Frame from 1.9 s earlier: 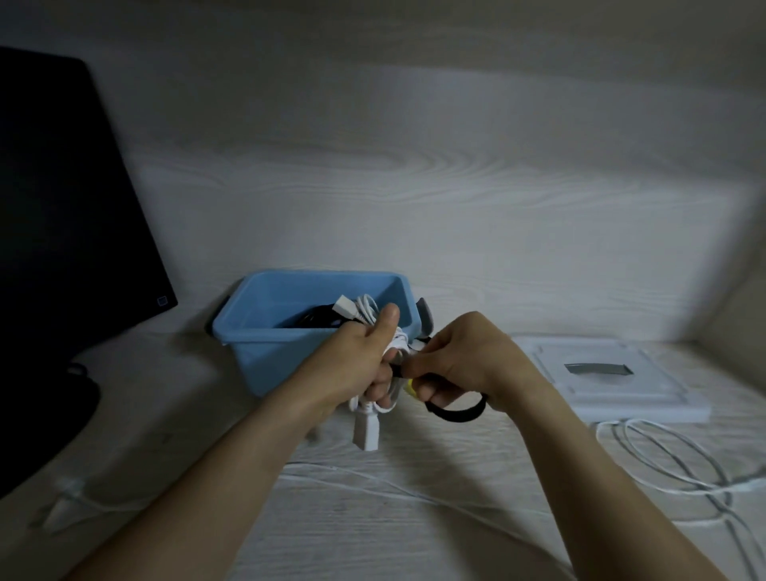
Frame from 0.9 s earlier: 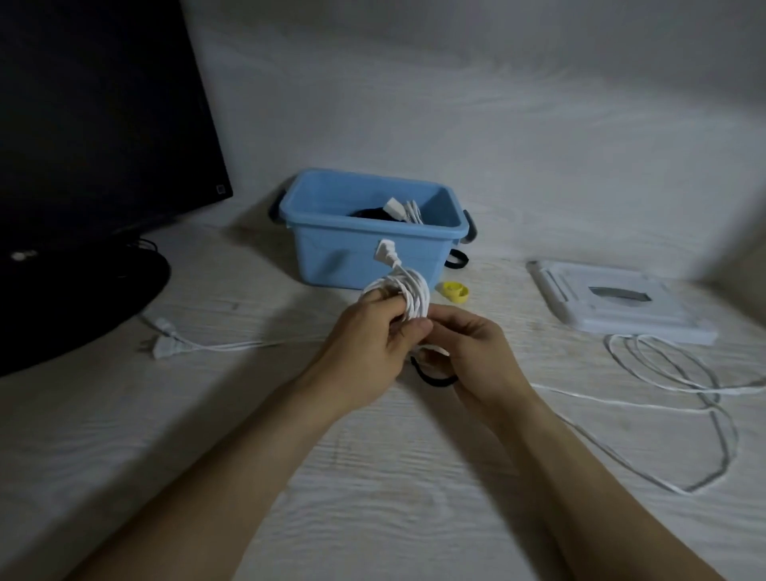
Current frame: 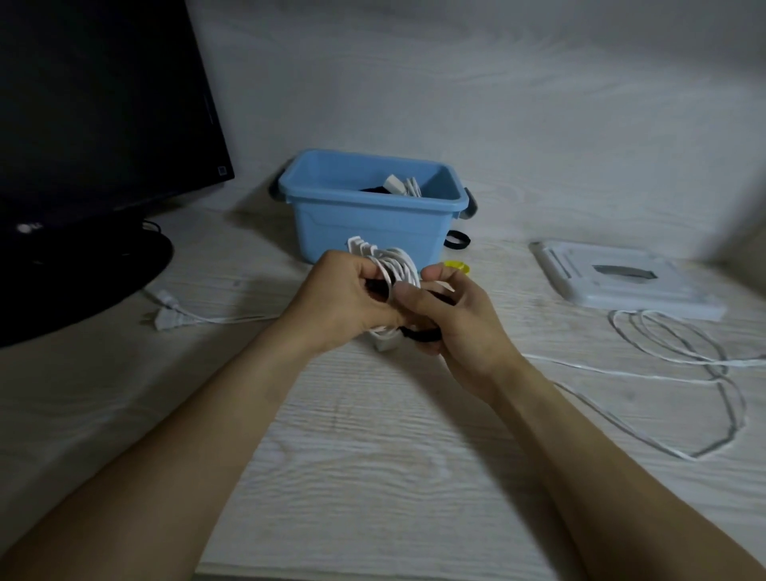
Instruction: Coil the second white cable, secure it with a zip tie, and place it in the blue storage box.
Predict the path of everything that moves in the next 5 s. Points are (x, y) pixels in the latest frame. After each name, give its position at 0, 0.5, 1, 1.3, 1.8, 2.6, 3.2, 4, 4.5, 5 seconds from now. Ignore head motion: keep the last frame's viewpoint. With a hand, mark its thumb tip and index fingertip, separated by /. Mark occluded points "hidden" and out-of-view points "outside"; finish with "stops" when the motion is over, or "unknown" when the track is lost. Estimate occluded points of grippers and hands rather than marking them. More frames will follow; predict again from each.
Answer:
coiled white cable: (396, 267) (409, 264) (417, 257) (423, 249) (430, 251) (417, 264) (401, 274) (401, 322) (400, 326) (386, 328)
black cable tie strap: (421, 333) (424, 336) (424, 319) (444, 316) (440, 318) (458, 342) (468, 307) (450, 320) (400, 304) (384, 300)
left hand: (413, 319)/(409, 286) (415, 293)/(421, 289) (416, 275)/(414, 265) (427, 280)/(420, 284) (429, 284)/(430, 253) (419, 273)/(433, 272) (423, 272)/(425, 262) (438, 320)/(436, 342) (409, 283)/(394, 310) (384, 282)/(380, 294)
right hand: (392, 291)/(418, 277) (416, 275)/(430, 263) (418, 271)/(419, 257) (427, 257)/(423, 252) (433, 265)/(426, 250) (424, 287)/(417, 270) (437, 274)/(441, 304) (421, 284)/(422, 305) (389, 323)/(391, 272) (389, 317)/(394, 306)

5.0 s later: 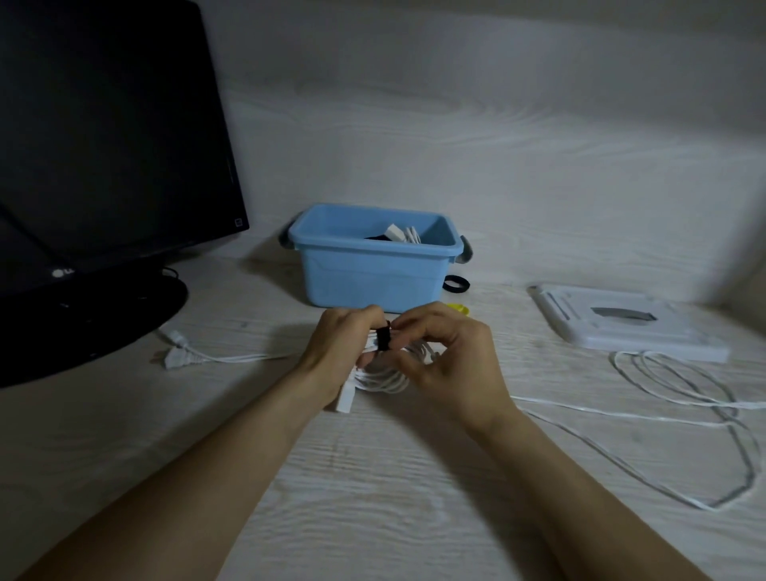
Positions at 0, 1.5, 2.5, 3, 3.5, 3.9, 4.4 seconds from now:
coiled white cable: (385, 365) (395, 315) (408, 361) (420, 359) (403, 352) (394, 381) (393, 366)
black cable tie strap: (383, 338) (384, 318) (402, 317) (403, 318) (404, 334) (401, 369) (403, 347)
left hand: (384, 321)/(379, 332) (375, 277)/(375, 332) (424, 315)/(430, 339) (428, 324)/(418, 355) (411, 300)/(417, 335) (406, 344)/(414, 385) (407, 320)/(409, 337)
right hand: (388, 354)/(392, 343) (388, 337)/(391, 348) (406, 320)/(389, 330) (420, 316)/(399, 299) (413, 333)/(407, 312) (412, 363)/(412, 342) (413, 349)/(417, 332)

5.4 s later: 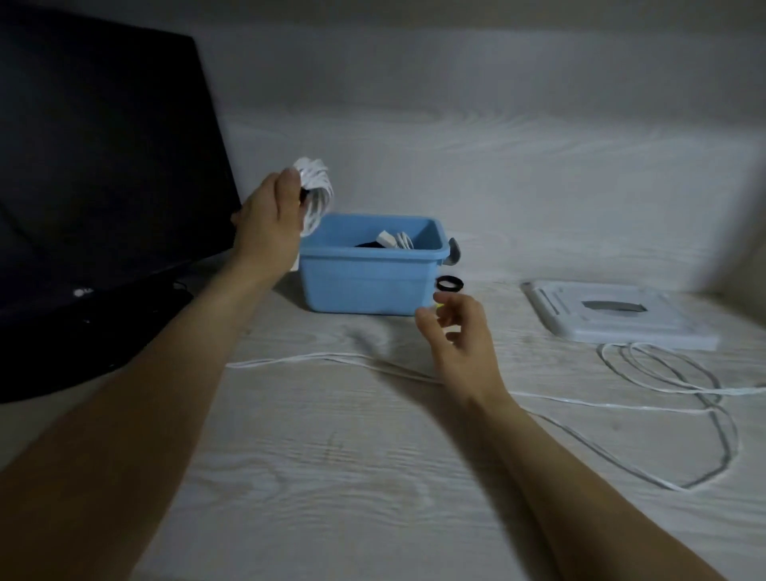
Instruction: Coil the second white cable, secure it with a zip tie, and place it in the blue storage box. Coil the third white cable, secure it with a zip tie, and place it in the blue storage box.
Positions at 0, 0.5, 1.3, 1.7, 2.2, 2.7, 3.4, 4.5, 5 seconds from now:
coiled white cable: (312, 195) (376, 232) (377, 241) (384, 244) hidden hidden (378, 245) stops
long white cable: (640, 407) (640, 407) (640, 407) (640, 407) (640, 407) (640, 407) (575, 397) (530, 355) (400, 295)
left hand: (288, 167)/(302, 205) (362, 232)/(344, 246) (371, 238)/(362, 212) (373, 262)/(360, 260) (420, 235)/(397, 255) (419, 214)/(411, 230) (345, 317)/(349, 319) (363, 300)/(370, 305) (355, 296)/(327, 325)
right hand: (422, 311)/(433, 296) (436, 305)/(444, 302) (428, 323)/(435, 314) (425, 326)/(429, 316) (427, 328)/(430, 318) (415, 336)/(419, 334) (405, 349)/(409, 336) (381, 324)/(381, 302) (431, 289)/(444, 299)

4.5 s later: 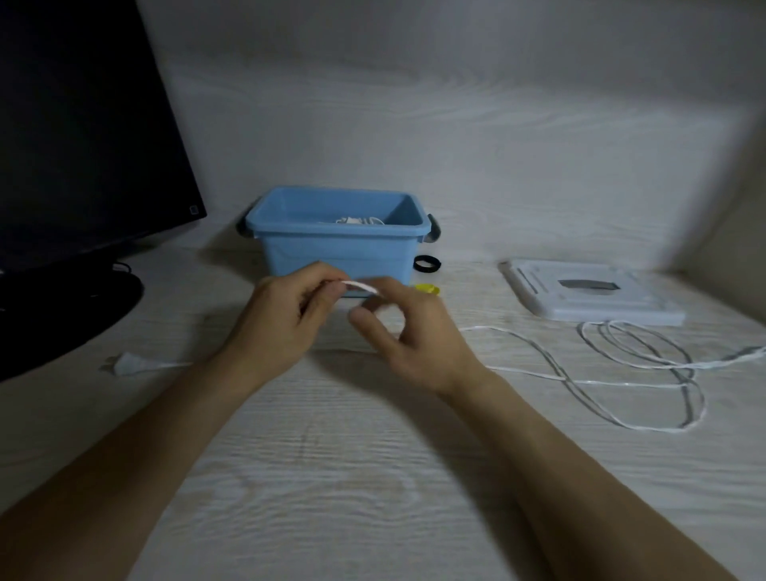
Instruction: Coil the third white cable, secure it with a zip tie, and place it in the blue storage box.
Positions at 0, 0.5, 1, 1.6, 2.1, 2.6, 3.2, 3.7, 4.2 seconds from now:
long white cable: (515, 335) (377, 275) (324, 332) (325, 336) (375, 337) (353, 320) (322, 273) (285, 299) (286, 313)
left hand: (339, 280)/(347, 285) (329, 276)/(298, 309) (298, 263)/(318, 248) (333, 294)/(343, 267) (367, 300)/(348, 376) (346, 304)/(369, 339) (281, 253)/(276, 279) (214, 234)/(241, 248) (271, 260)/(276, 247)
right hand: (360, 307)/(359, 282) (414, 267)/(428, 278) (359, 356)/(327, 327) (337, 372)/(317, 362) (344, 340)/(368, 316) (370, 301)/(367, 330) (384, 291)/(387, 311) (379, 355)/(349, 351) (325, 406)/(329, 422)

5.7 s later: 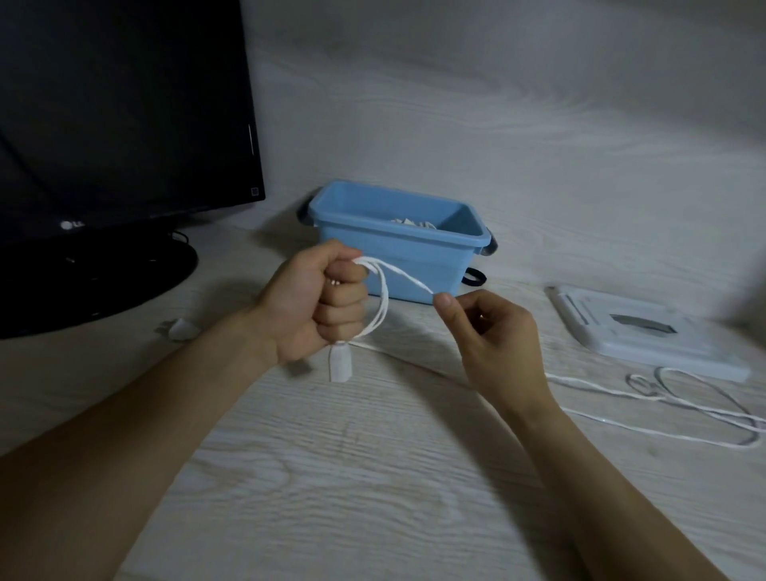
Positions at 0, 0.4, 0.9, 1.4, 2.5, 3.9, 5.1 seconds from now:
long white cable: (379, 287) (352, 278) (350, 301) (389, 324) (398, 331) (342, 270) (401, 305)
left hand: (360, 256)/(331, 273) (295, 218)/(320, 226) (345, 227)/(354, 249) (412, 299)/(407, 342) (403, 301)/(373, 334) (318, 238)/(297, 256) (393, 279)/(396, 326)
right hand: (440, 293)/(445, 322) (428, 329)/(410, 317) (375, 375)/(345, 364) (401, 314)/(419, 310) (417, 317)/(428, 322) (442, 308)/(447, 333) (429, 305)/(423, 313)

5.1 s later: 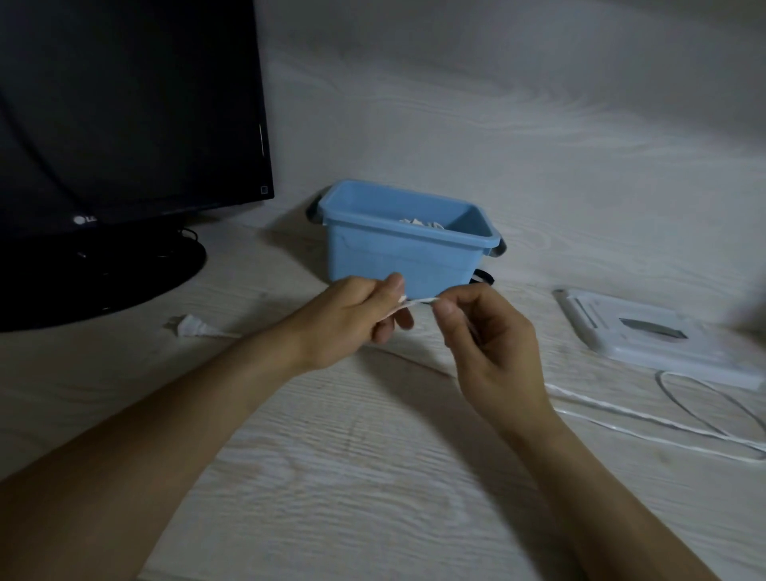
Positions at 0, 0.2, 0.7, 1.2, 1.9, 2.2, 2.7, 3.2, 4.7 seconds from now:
long white cable: (409, 304) (423, 306) (372, 269) (338, 252) (352, 291) (351, 291) (417, 294) (448, 339) (385, 307)
left hand: (403, 278)/(404, 326) (419, 300)/(392, 350) (359, 236)/(330, 270) (286, 211)/(295, 236) (350, 239)/(356, 243) (356, 244)/(352, 241) (427, 298)/(433, 326) (427, 319)/(394, 365) (374, 269)/(345, 294)
right hand: (439, 304)/(432, 312) (442, 304)/(437, 310) (449, 290)/(473, 284) (455, 309)/(459, 324) (400, 344)/(399, 359) (393, 357)/(398, 375) (403, 336)/(403, 348) (412, 335)/(438, 340) (406, 327)/(397, 337)

